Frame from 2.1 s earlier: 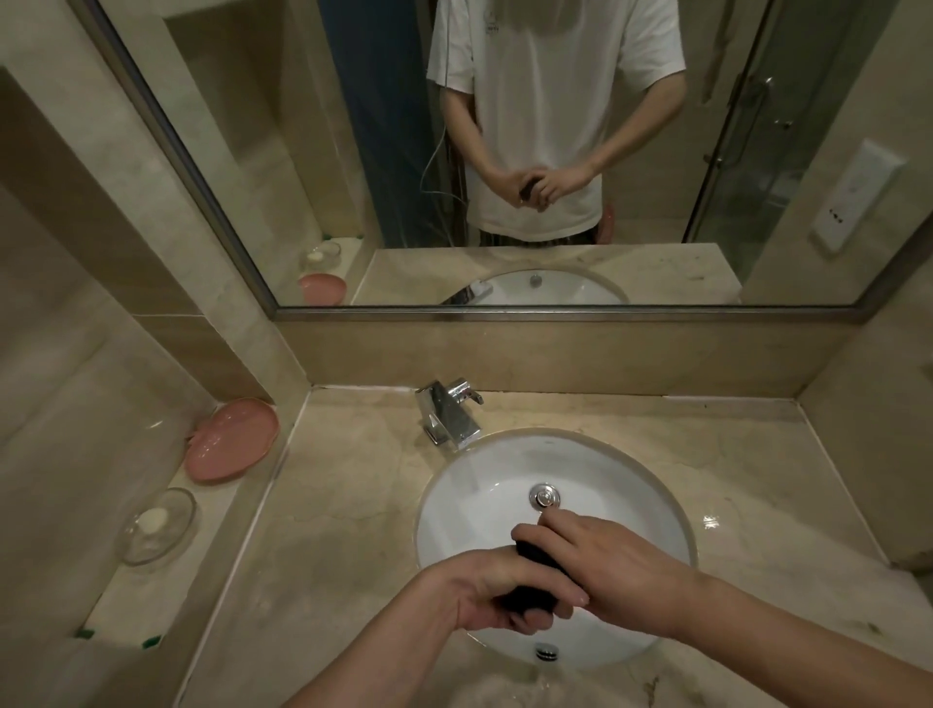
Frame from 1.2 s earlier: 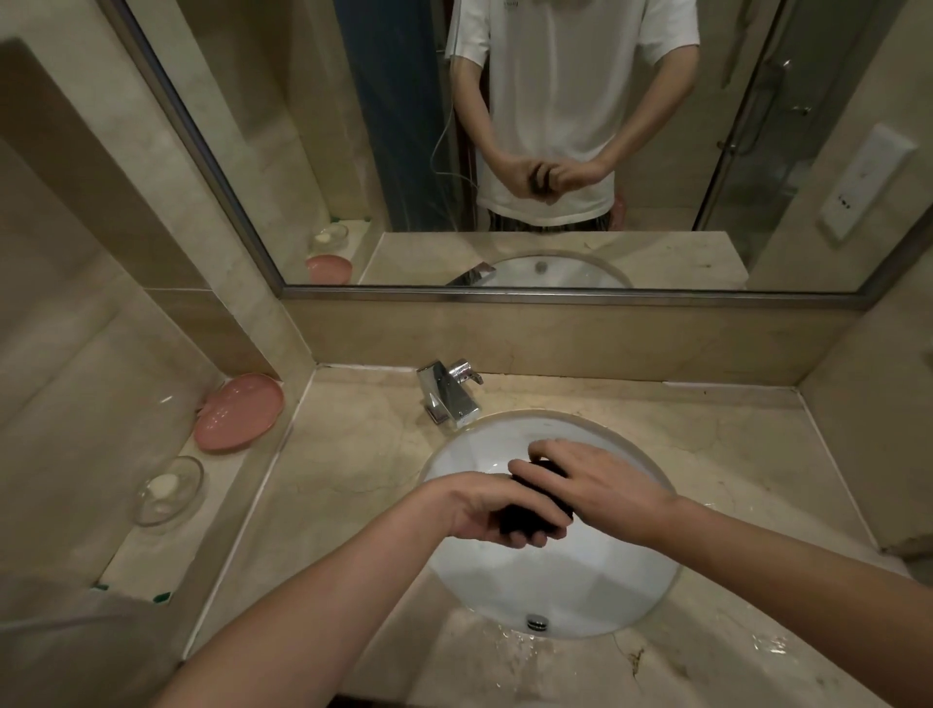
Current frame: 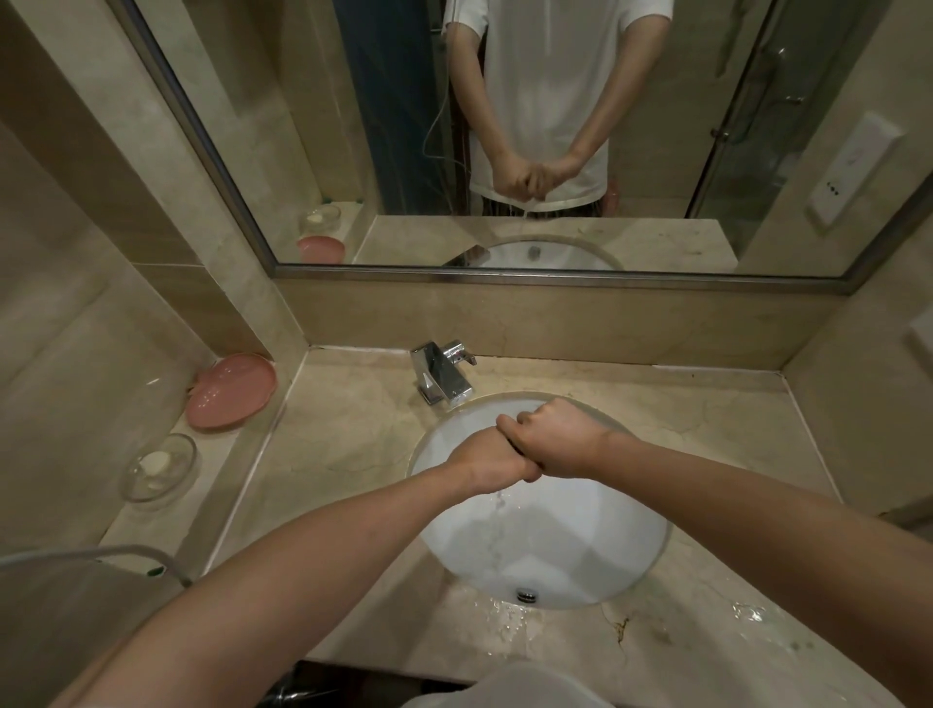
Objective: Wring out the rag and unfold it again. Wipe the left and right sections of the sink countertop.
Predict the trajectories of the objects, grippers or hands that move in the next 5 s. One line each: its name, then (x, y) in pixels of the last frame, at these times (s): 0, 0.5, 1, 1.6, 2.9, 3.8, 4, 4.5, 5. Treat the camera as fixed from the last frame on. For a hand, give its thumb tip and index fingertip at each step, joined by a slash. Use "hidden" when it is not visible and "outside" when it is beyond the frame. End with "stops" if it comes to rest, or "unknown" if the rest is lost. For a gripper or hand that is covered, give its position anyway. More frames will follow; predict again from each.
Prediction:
dark navy rag: (516, 455) (514, 439) (494, 505) (354, 501) (328, 514) (326, 511) (321, 448) (295, 469) (354, 385)
left hand: (531, 476)/(523, 475) (529, 436)/(522, 423) (461, 487)/(477, 496) (313, 490)/(338, 485) (264, 513)/(262, 499) (268, 522)/(269, 504) (264, 520)/(268, 506) (268, 523)/(265, 501) (268, 528)/(272, 512)
right hand: (528, 444)/(515, 421) (535, 452)/(526, 398) (511, 493)/(506, 502) (382, 488)/(377, 507) (289, 515)/(302, 478) (295, 509)/(300, 475) (290, 444)/(294, 416) (264, 483)/(270, 452) (332, 382)/(339, 363)

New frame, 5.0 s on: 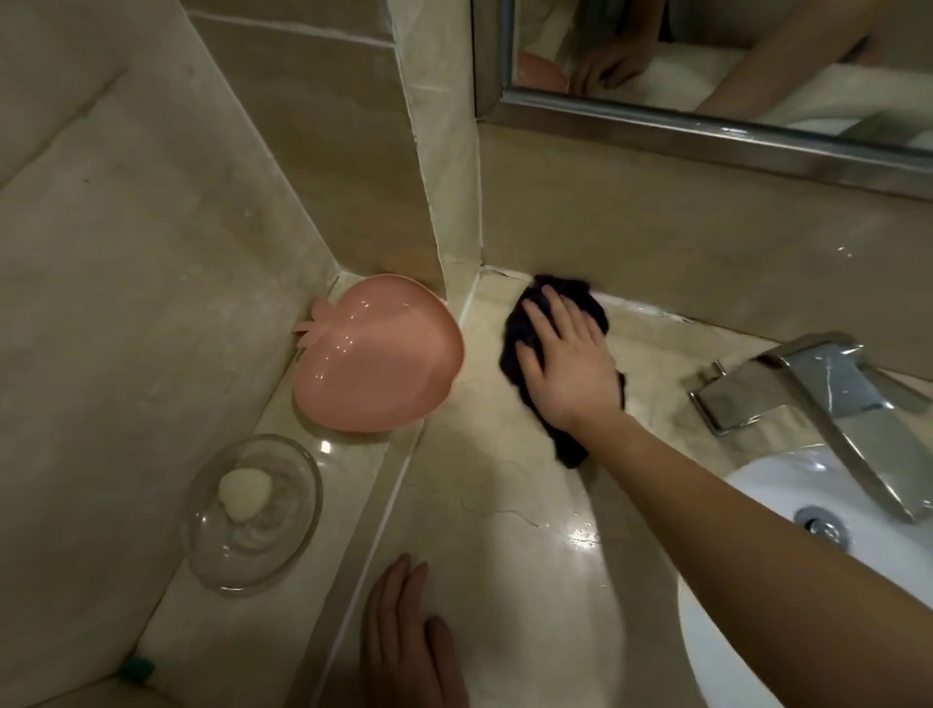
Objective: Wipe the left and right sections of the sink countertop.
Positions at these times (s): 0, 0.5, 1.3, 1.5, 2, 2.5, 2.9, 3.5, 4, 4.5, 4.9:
dark navy rag: (561, 358) (603, 523) (525, 609) (635, 509) (522, 707) (539, 651) (395, 689) (378, 700) (394, 704) outside outside
left hand: (427, 617)/(427, 572) (429, 619)/(422, 574) (429, 613)/(422, 566) (430, 617)/(423, 567) (436, 629)/(422, 568) outside/(355, 655) outside outside outside outside outside
right hand: (527, 346)/(533, 308) (558, 504)/(566, 446) (476, 637)/(459, 559) (593, 501)/(596, 443) outside/(466, 634) (493, 625)/(526, 561) (339, 696)/(367, 615) (317, 702)/(370, 620) outside/(374, 629) outside outside

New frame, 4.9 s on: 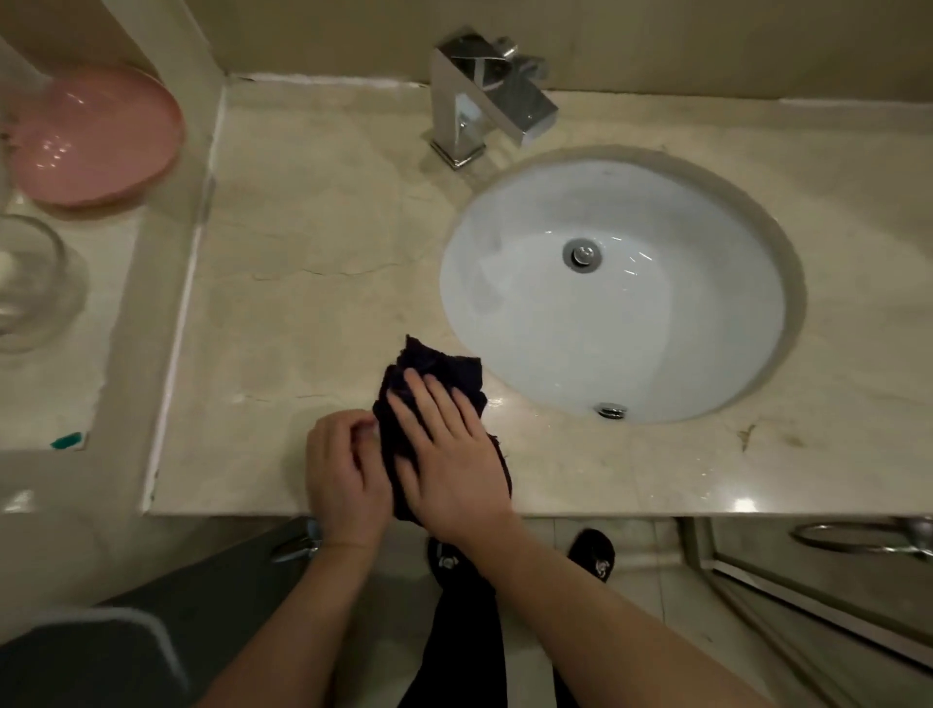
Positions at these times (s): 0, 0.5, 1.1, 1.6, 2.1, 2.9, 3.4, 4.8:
dark navy rag: (437, 431) (729, 447) (805, 419) (808, 420) (801, 423) (929, 424) (876, 324) outside
left hand: (359, 427)/(369, 420) (468, 425)/(482, 401) (624, 412)/(641, 399) (639, 413)/(646, 420) (653, 412)/(652, 413) (757, 367)/(769, 369) (752, 366)/(773, 371) (745, 367)/(753, 374)
right hand: (403, 449)/(400, 390) (703, 431)/(711, 393) (792, 392)/(780, 345) (765, 412)/(769, 361) (765, 411)/(758, 364) (899, 427)/(898, 374) (841, 310)/(849, 268) outside

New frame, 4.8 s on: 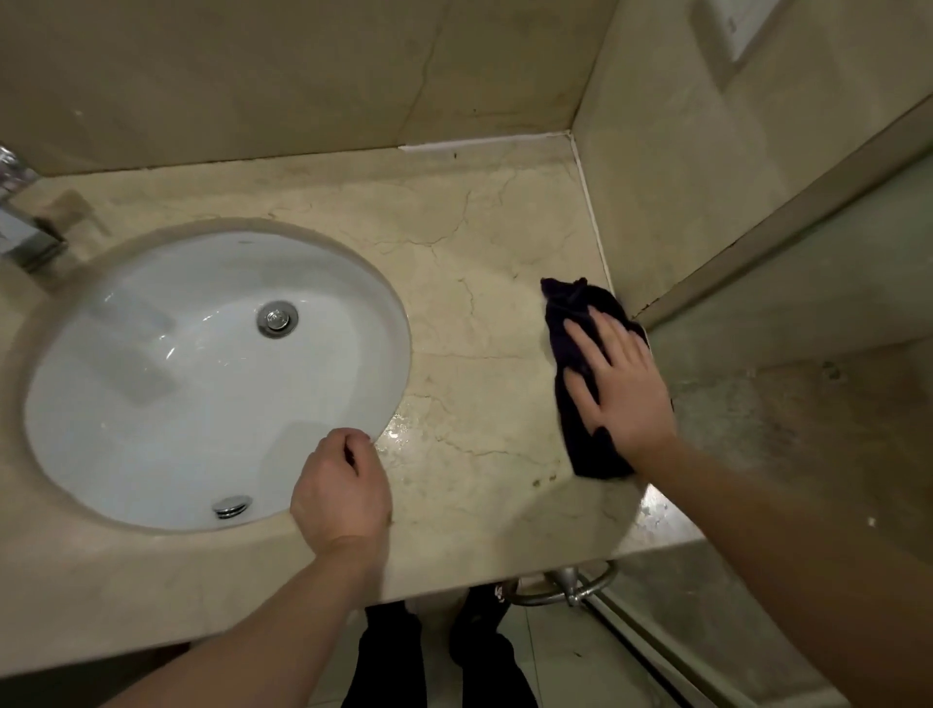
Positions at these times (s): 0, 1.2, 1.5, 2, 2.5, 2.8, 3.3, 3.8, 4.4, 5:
dark navy rag: (598, 377) (523, 349) (485, 376) (472, 303) (488, 422) (529, 284) (549, 321) (529, 231) (463, 280) (497, 243)
left hand: (343, 446)/(365, 448) (340, 446)/(361, 450) (343, 441)/(366, 450) (346, 440)/(367, 449) (381, 387)/(407, 398) (386, 324)/(411, 342) (390, 322)/(412, 340) (390, 321)/(413, 337) (392, 317)/(410, 340) (392, 310)/(413, 336)
right hand: (574, 366)/(575, 321) (471, 345)/(499, 300) (427, 379)/(462, 323) (435, 290)/(457, 256) (457, 423)/(457, 368) (499, 271)/(514, 234) (518, 318)/(530, 275) (498, 220)/(511, 186) (430, 277)/(425, 233) (468, 229)/(475, 193)

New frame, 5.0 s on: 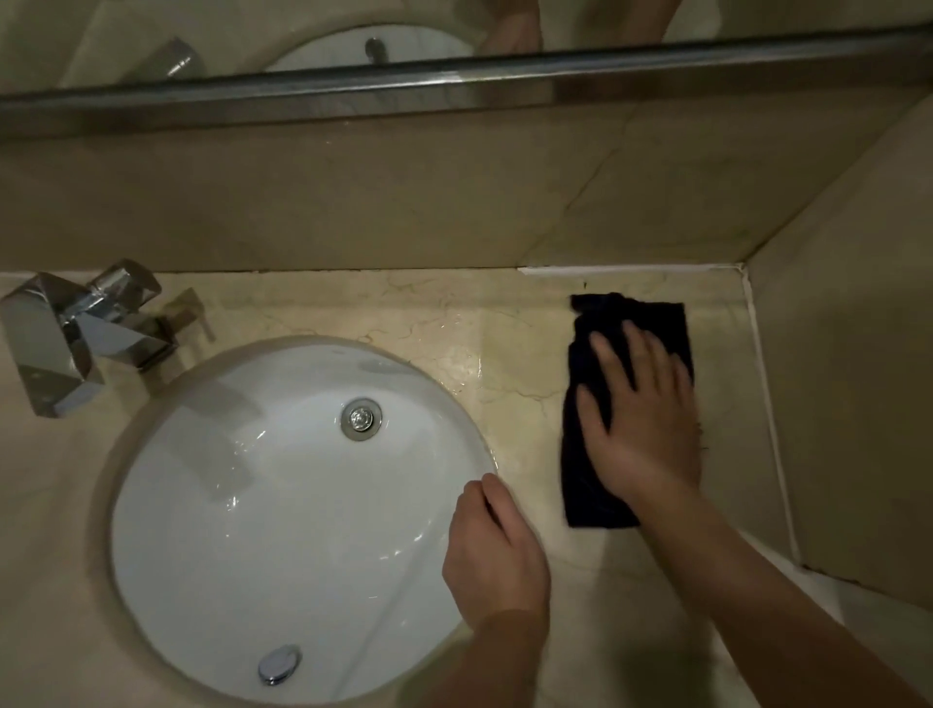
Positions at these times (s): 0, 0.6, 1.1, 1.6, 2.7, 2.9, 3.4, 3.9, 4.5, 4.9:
dark navy rag: (627, 409) (537, 370) (401, 329) (223, 333) (274, 320) (245, 336) outside outside (91, 330) outside
left hand: (483, 485)/(505, 515) (406, 476)/(447, 501) (134, 486)/(94, 444) (112, 485)/(90, 440) (97, 485)/(88, 444) (98, 486)/(86, 445) outside outside outside outside
right hand: (591, 388)/(605, 337) (496, 348)/(516, 302) (356, 334)/(381, 296) (197, 388)/(196, 335) (250, 339)/(262, 305) (237, 369)/(234, 320) outside/(7, 496) outside/(25, 463) (38, 336)/(83, 295) outside

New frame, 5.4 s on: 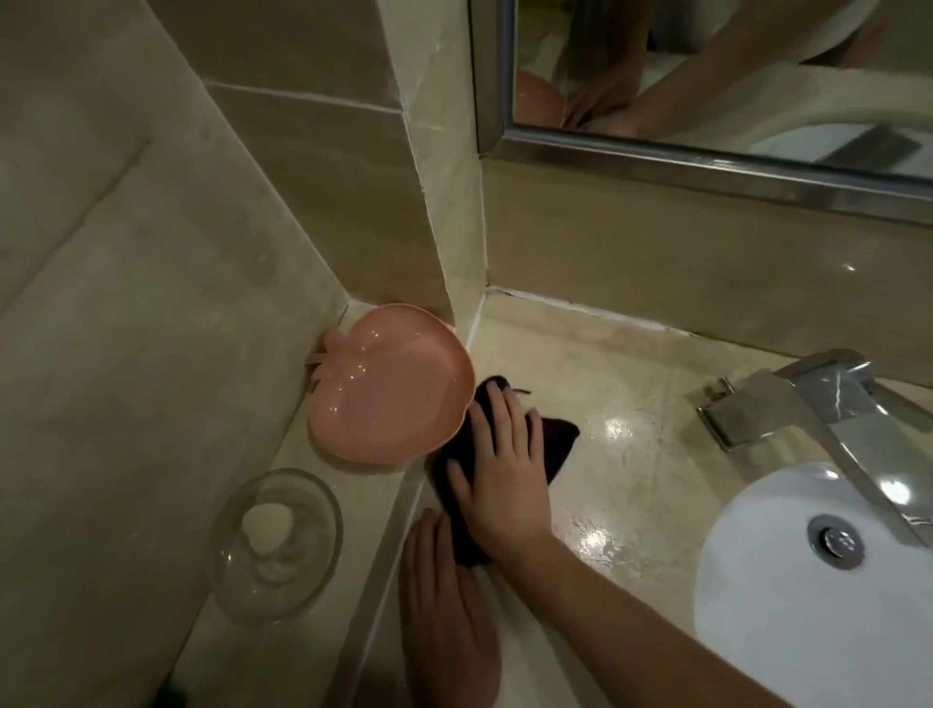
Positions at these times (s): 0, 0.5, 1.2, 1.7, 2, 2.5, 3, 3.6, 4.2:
dark navy rag: (496, 460) (640, 412) (486, 457) (585, 578) (565, 537) (422, 681) (608, 705) outside (442, 704)
left hand: (454, 559)/(447, 520) (455, 560)/(448, 519) (454, 560)/(439, 516) (463, 567)/(447, 520) (458, 625)/(461, 570) outside/(369, 698) outside/(450, 690) outside/(446, 682) outside
right hand: (452, 454)/(473, 401) (640, 406)/(667, 373) (447, 473)/(454, 418) (548, 592)/(564, 530) (541, 547)/(543, 490) outside/(386, 663) (551, 703)/(572, 637) outside/(639, 658) outside/(415, 680)

